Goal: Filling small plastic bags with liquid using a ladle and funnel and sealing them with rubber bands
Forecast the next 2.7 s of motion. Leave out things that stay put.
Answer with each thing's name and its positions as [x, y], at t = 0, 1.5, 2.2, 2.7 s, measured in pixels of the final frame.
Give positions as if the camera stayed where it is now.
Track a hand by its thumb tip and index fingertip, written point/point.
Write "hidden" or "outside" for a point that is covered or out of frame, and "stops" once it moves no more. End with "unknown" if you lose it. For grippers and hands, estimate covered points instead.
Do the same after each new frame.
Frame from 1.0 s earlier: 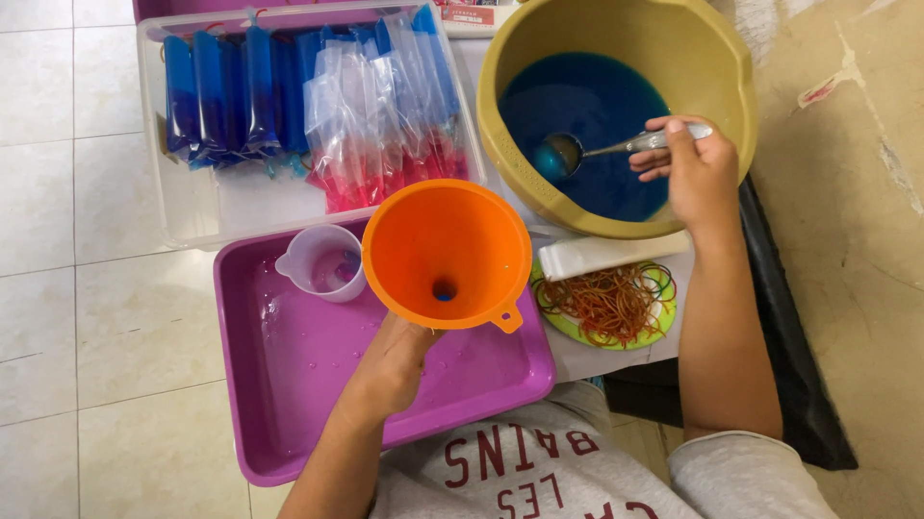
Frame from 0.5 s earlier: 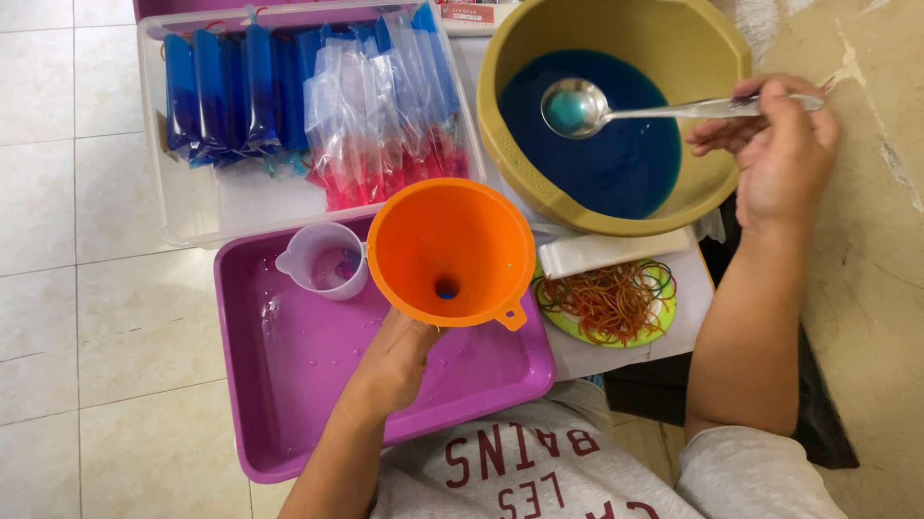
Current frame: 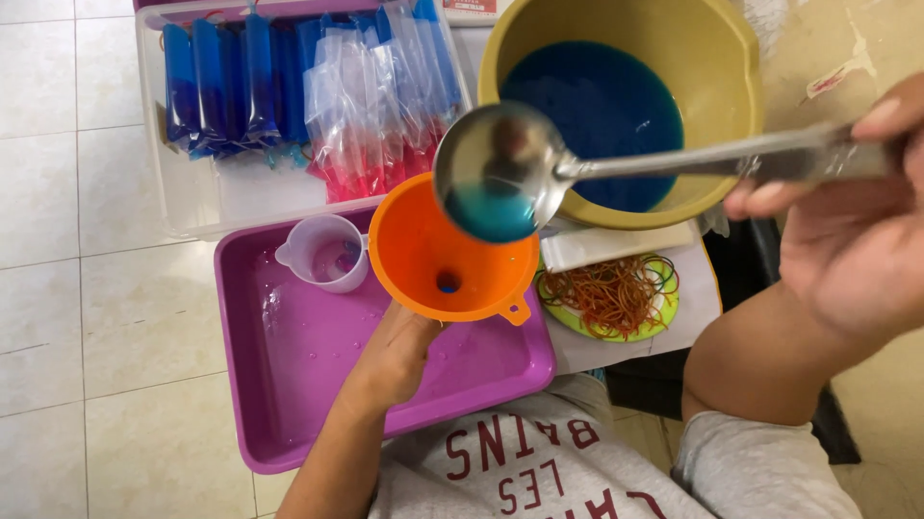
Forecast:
metal ladle: [599, 169] [568, 138] [353, 242] [348, 244]
orange plastic funnel: [453, 252] [454, 255] [458, 300] [440, 275]
left hand: [452, 302]/[490, 289] [443, 316]/[474, 315] [442, 343]/[452, 362] [434, 317]/[454, 332]
right hand: outside/[862, 135] [862, 164]/[802, 146] [369, 218]/[360, 208] [465, 211]/[455, 180]

